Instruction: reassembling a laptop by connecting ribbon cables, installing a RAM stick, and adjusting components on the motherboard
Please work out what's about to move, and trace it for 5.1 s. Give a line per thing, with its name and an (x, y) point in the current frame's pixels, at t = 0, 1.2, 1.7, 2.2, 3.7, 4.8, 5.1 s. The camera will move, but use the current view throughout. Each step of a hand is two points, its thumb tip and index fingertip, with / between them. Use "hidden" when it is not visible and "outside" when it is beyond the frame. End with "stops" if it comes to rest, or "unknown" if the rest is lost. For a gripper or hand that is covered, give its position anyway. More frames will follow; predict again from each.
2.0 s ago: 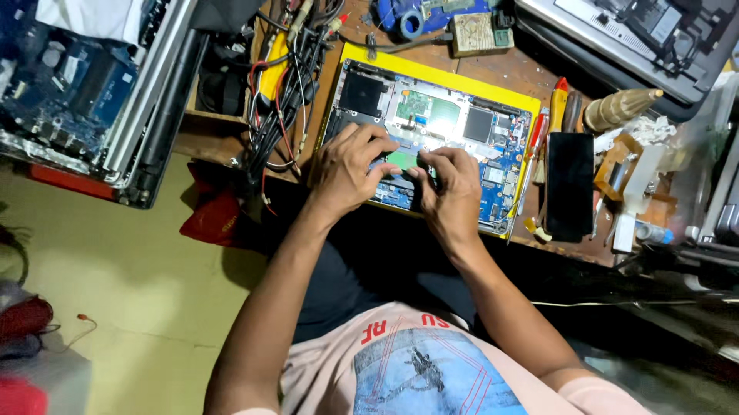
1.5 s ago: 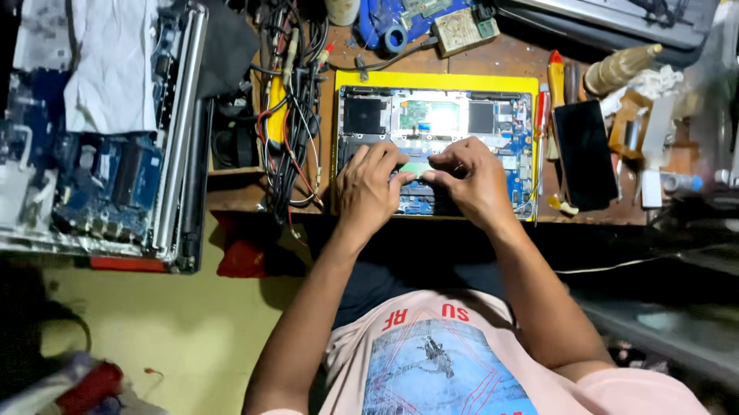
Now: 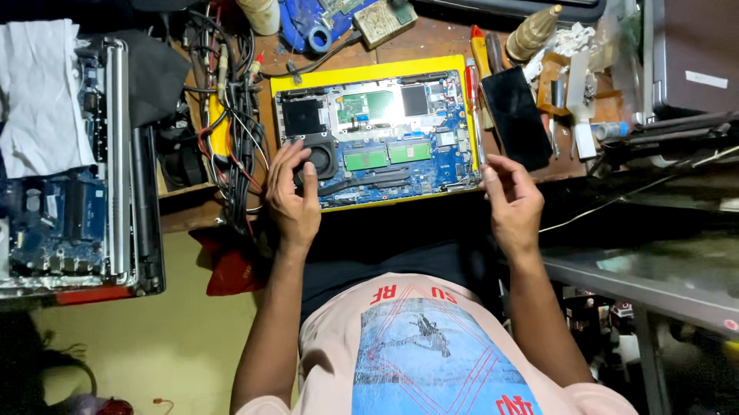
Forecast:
black plastic inner laptop frame: hidden hidden hidden hidden outside (370, 125) (368, 125)
left hand: (308, 164)/(310, 152) (344, 193)/(291, 142) (347, 195)/(290, 138) (349, 195)/(296, 136) (398, 121)/(404, 112) (291, 130)/(307, 120) (295, 133)/(305, 127)
right hand: (488, 170)/(490, 158) (454, 191)/(466, 173) (349, 226)/(346, 196) (359, 221)/(355, 200) (604, 18)/(598, 24) (478, 158)/(475, 149) (461, 161)/(471, 145)

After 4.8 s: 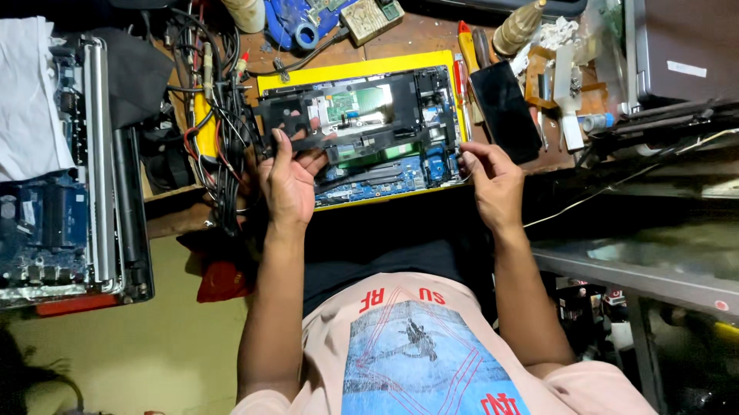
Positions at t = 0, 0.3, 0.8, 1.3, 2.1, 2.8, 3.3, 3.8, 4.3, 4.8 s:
left hand: (279, 128)/(295, 118) (283, 132)/(292, 126) (300, 128)/(269, 112) (312, 134)/(256, 116) (314, 133)/(262, 116) (306, 138)/(264, 120) (304, 136)/(270, 119) (333, 142)/(304, 123) (332, 142)/(305, 125) (365, 153)/(355, 137)
right hand: (466, 153)/(463, 144) (450, 156)/(459, 140) (468, 154)/(458, 144) (469, 155)/(458, 146) (465, 159)/(458, 144) (463, 157)/(454, 140) (447, 140)/(452, 116) (442, 160)/(442, 124) (440, 189)/(445, 144) (446, 186)/(448, 168)

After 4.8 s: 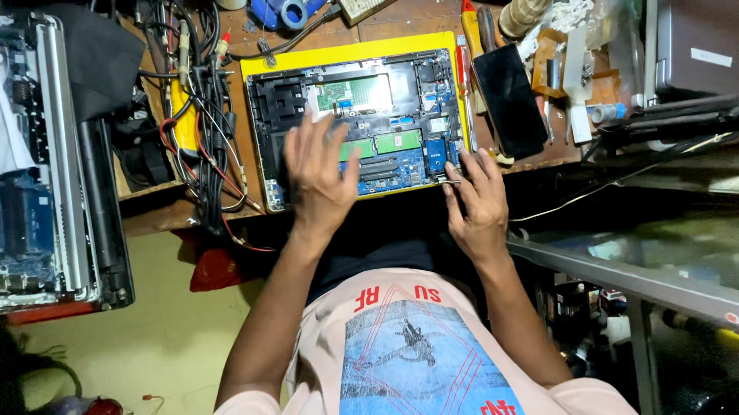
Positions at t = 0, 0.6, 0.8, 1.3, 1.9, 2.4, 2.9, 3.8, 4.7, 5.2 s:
left hand: (356, 146)/(345, 128) (434, 166)/(434, 126) (435, 164)/(434, 124) (430, 164)/(429, 122) (432, 163)/(420, 126) (428, 167)/(417, 119) (422, 177)/(414, 118) (438, 163)/(404, 113) (438, 170)/(406, 113) (441, 169)/(404, 115)
right hand: (443, 182)/(446, 163) (446, 187)/(453, 161) (449, 181)/(458, 151) (442, 183)/(450, 143) (433, 174)/(447, 136) (422, 154)/(445, 113) (396, 140)/(421, 97) (454, 95)/(453, 66) (453, 97)/(440, 79) (436, 102)/(432, 82)

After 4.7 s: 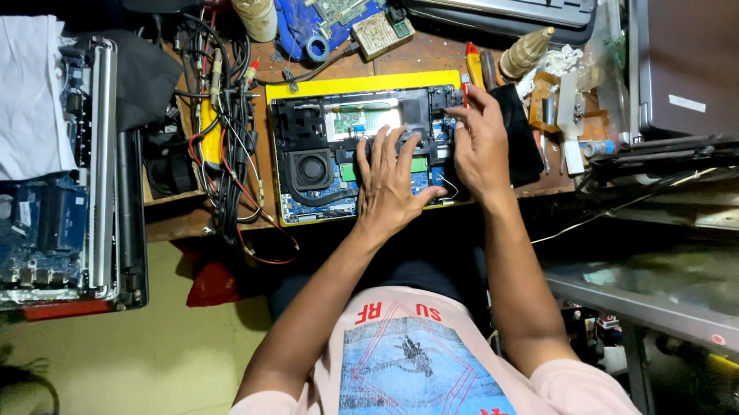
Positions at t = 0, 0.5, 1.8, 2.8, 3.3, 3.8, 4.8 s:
left hand: (444, 191)/(416, 137) (448, 190)/(415, 139) (444, 178)/(423, 140) (442, 156)/(434, 103) (429, 158)/(433, 100) (428, 164)/(430, 114) (351, 148)/(322, 120)
right hand: (460, 124)/(449, 109) (444, 129)/(441, 111) (455, 134)/(453, 109) (453, 118)/(450, 101) (444, 118)/(446, 98) (430, 110)/(423, 88) (450, 113)/(439, 92)

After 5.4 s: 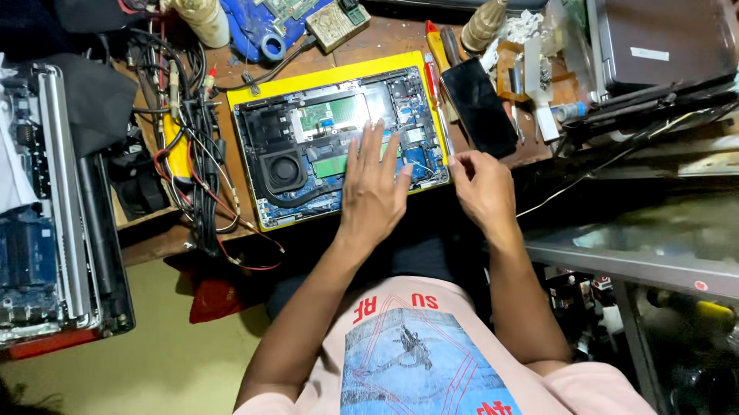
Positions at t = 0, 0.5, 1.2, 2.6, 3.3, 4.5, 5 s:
black plastic inner laptop frame: (335, 133) (336, 136) (318, 147) stops
red-handled screwdriver: (438, 104) (443, 108) (461, 150) (426, 173) (396, 181) (345, 188) (258, 105)
left hand: (409, 165)/(398, 133) (363, 173)/(350, 148) (404, 209)/(396, 190) (366, 205)/(360, 202) (325, 190)/(335, 195) (281, 192)/(296, 191) (336, 158)/(291, 136)
right hand: (450, 160)/(454, 161) (456, 155)/(457, 159) (414, 189)/(415, 180) (412, 179)/(410, 175) (387, 170)/(387, 168) (345, 172)/(347, 171) (263, 117)/(262, 118)

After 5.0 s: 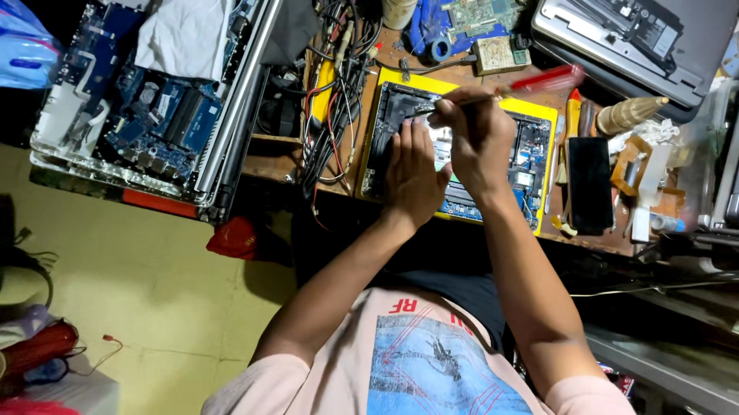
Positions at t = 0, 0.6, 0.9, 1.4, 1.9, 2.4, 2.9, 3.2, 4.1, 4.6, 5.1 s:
red-handled screwdriver: (501, 92) (435, 85) (428, 78) (430, 80) (424, 74) (419, 77) (418, 77) (415, 69) stops
left hand: (454, 166)/(425, 129) (448, 169)/(433, 134) (443, 172)/(429, 133) (453, 167)/(429, 136) (451, 166)/(428, 124) (448, 169)/(418, 132) (451, 164)/(426, 127) (454, 161)/(425, 126) (455, 161)/(425, 126) (456, 153)/(429, 112) (455, 156)/(432, 112)
right hand: (445, 103)/(444, 103) (407, 112)/(405, 107) (393, 107)/(410, 111) (393, 112)/(412, 124) (399, 98)/(393, 90) (403, 92)/(455, 45) (405, 66)/(442, 50) (424, 60)/(446, 48) (413, 66)/(454, 44) (410, 61)/(448, 41) (415, 62)/(438, 44)

